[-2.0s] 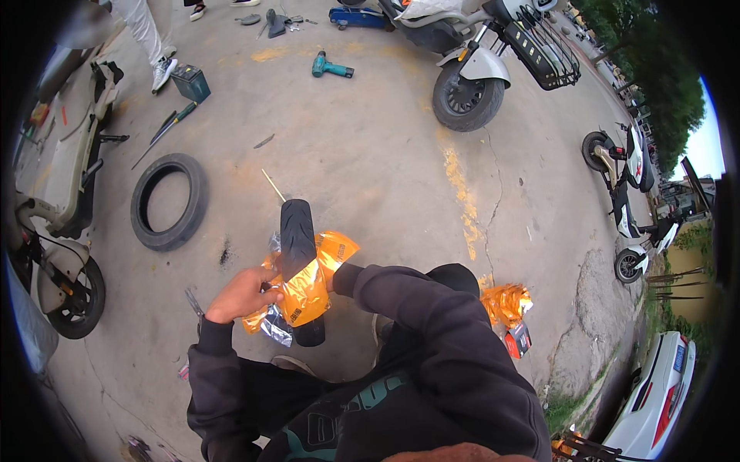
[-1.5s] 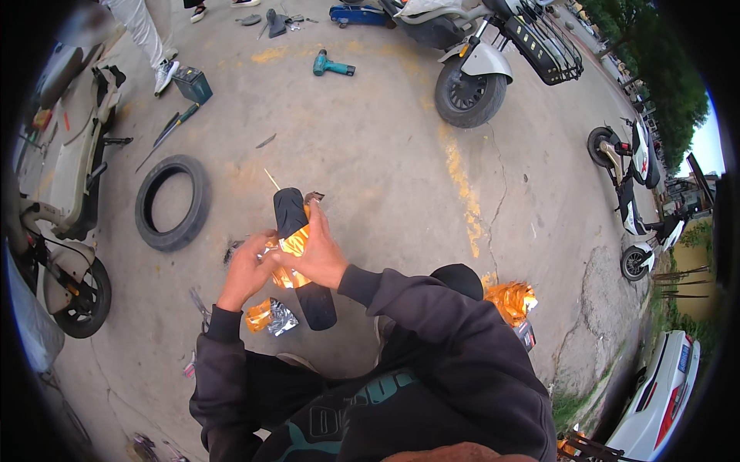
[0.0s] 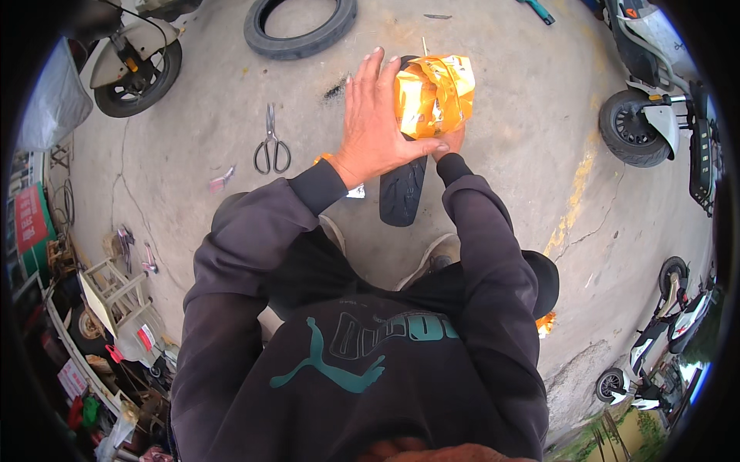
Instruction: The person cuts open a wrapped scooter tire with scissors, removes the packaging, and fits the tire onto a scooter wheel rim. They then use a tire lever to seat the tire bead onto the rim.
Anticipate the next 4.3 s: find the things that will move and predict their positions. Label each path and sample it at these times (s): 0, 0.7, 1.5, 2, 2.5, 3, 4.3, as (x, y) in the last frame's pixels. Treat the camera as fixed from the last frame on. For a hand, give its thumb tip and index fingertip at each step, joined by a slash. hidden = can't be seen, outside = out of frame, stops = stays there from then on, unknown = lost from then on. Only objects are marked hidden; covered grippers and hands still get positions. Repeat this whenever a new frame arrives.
new black scooter tire: (404, 173) (396, 127) (385, 120) (416, 149) (400, 136) (431, 135) (425, 132)
orange foil tire wrapping: (434, 96) (428, 228) (453, 238) (586, 301) stops
left hand: (440, 143)/(391, 58) (426, 45)/(423, 57) (405, 58)/(395, 64) (450, 133)/(416, 91) (444, 97)/(415, 81) (483, 82)/(450, 80) (445, 74)/(419, 75)
right hand: (433, 106)/(442, 103) (433, 247)/(437, 243) (495, 233)/(492, 225) (472, 175)/(482, 156) (421, 119)/(424, 103) (432, 103)/(424, 93) (484, 223)/(483, 212)

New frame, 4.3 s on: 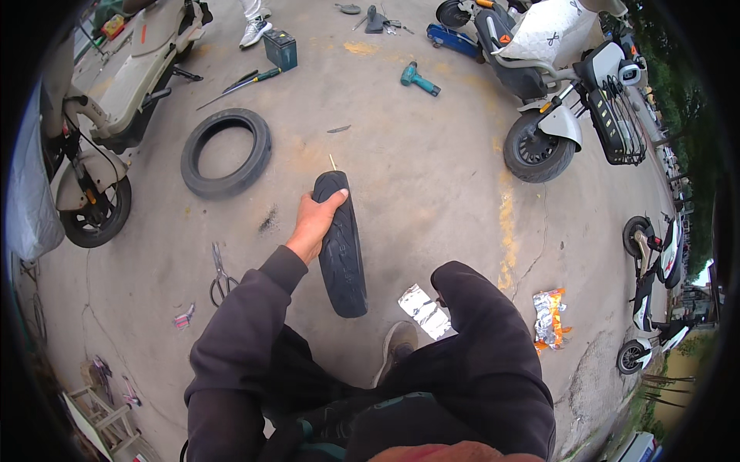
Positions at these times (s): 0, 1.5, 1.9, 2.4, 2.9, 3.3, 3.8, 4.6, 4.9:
new black scooter tire: (341, 245) (367, 207) (368, 209) (345, 229) (322, 272) (328, 237) (381, 225) (321, 218) (359, 248)
left hand: (342, 191)/(324, 196) (375, 233)/(347, 216) (379, 229)/(356, 211) (340, 247)/(326, 230) (316, 247)/(321, 251) (327, 256)/(319, 239) (392, 254)/(359, 236) (336, 211)/(325, 211) (349, 263)/(335, 248)
right hand: (427, 301)/(423, 291) (347, 278)/(341, 263) (336, 276)/(333, 260) (432, 299)/(437, 290) (311, 305)/(313, 299) (325, 276)/(336, 258) (332, 286)/(339, 272) (316, 277)/(322, 272) (362, 276)/(365, 274)

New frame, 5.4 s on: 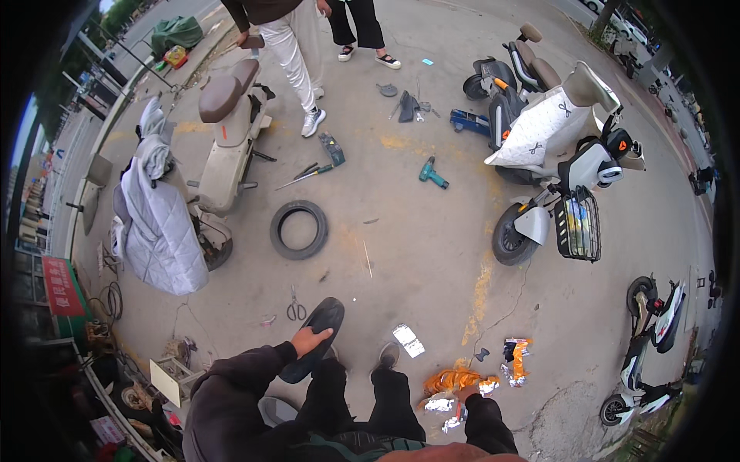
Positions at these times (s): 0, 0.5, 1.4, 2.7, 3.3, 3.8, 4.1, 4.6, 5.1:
new black scooter tire: (314, 337) (245, 320) (337, 64) outside (495, 17) (461, 37) (441, 73) (429, 134) (436, 128)
left hand: (333, 332)/(317, 338) (256, 309)/(248, 325) (328, 75)/(313, 97) outside/(463, 2) (468, 6)/(471, 12) (455, 10)/(457, 14) (442, 25)/(443, 28) (456, 73)/(461, 76) (464, 90)/(473, 92)
right hand: (449, 393)/(460, 391) (412, 288)/(418, 282) (410, 101)/(414, 105) (493, 26)/(481, 26) (480, 3)/(480, 14) (437, 24)/(440, 33) (415, 57)/(419, 66) (416, 126)/(414, 136) (451, 100)/(455, 109)

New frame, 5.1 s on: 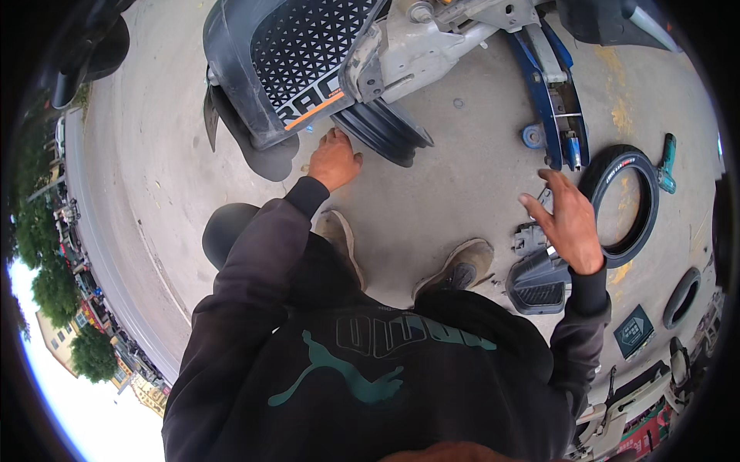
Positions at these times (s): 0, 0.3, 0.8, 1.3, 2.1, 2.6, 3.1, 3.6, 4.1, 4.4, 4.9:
new black scooter tire: (619, 206) (619, 206) (619, 206) (619, 206) (644, 255) (542, 292) (514, 283) (492, 282) (498, 272) (508, 278) (495, 275)
black wheel rim with hub motor: (382, 131) (371, 116) (393, 128) (473, 186) (511, 193) (515, 195) (525, 198) (514, 191) (504, 180) (513, 183) (496, 183)
left hand: (358, 162)/(340, 136) (367, 125)/(364, 121) (403, 159)/(401, 151) (450, 280)/(467, 252) (467, 202)/(484, 156) (476, 214)/(493, 159) (492, 211)/(513, 165) (467, 206)/(480, 165) (464, 195)/(480, 152) (477, 203)/(516, 150) (429, 205)/(477, 147)
right hand: (525, 200)/(546, 175) (387, 155)/(409, 116) (451, 163)/(456, 129) (525, 202)/(518, 181) (639, 286)/(647, 264) (492, 365)/(501, 337) (495, 276)/(506, 284) (534, 300)/(539, 317) (528, 271)/(538, 287) (537, 279)/(543, 291) (513, 283)/(523, 302)

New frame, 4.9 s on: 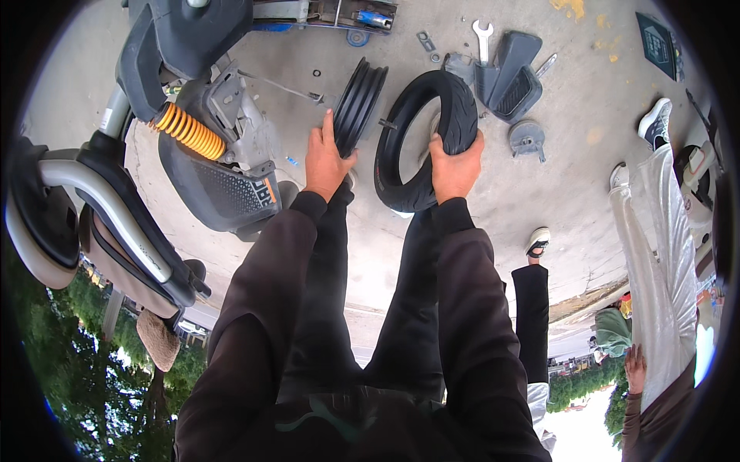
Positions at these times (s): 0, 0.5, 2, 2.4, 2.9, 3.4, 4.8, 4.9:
new black scooter tire: (425, 141) (407, 145) (358, 120) (361, 120) (389, 131) (357, 113) (330, 126) (333, 121)
black wheel rim with hub motor: (358, 106) (334, 130) (335, 124) (323, 142) (340, 124) (342, 126) (332, 120) (329, 122)
left hand: (353, 152)/(328, 109) (338, 164)/(301, 135) (345, 166)/(316, 145) (331, 189)/(297, 166) (339, 167)/(314, 143) (348, 171)/(320, 150) (343, 125)/(325, 115) (348, 121)/(333, 112)
right hand: (436, 136)/(476, 128) (411, 154)/(455, 143) (381, 123)/(420, 93) (386, 121)/(422, 90) (399, 148)/(450, 130) (370, 136)/(416, 107) (356, 120)/(376, 101) (362, 117)/(378, 101)

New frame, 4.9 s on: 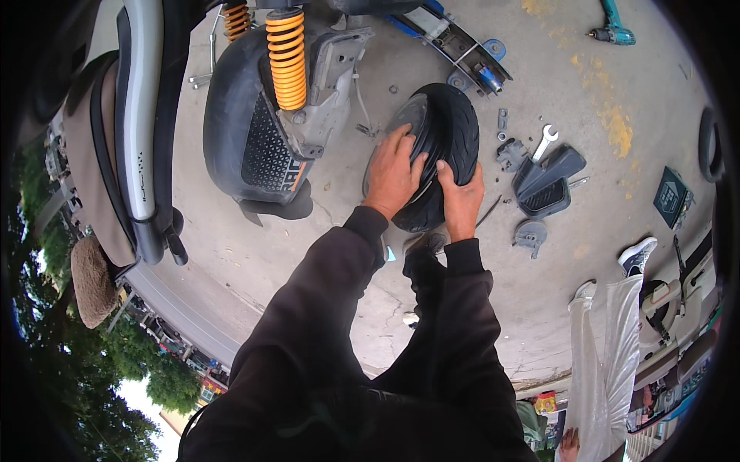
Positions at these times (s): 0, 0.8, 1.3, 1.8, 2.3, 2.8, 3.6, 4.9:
new black scooter tire: (442, 152) (423, 168) (437, 151) (431, 152) (449, 149) (440, 156) (464, 165) (448, 160)
black wheel rim with hub motor: (405, 144) (398, 152) (397, 141) (391, 135) (407, 128) (406, 133) (423, 142) (401, 148)
left hand: (424, 154)/(414, 138) (399, 155)/(392, 144) (415, 146)/(396, 121) (422, 141)/(414, 112) (448, 128)/(438, 99) (419, 155)/(405, 152) (456, 156)/(457, 129) (434, 157)/(427, 132)
right hand: (444, 159)/(458, 152) (427, 159)/(435, 139) (467, 123)/(441, 113) (464, 136)/(441, 121) (473, 139)/(458, 125) (429, 164)/(448, 143) (498, 155)/(477, 141) (482, 138)/(463, 127)

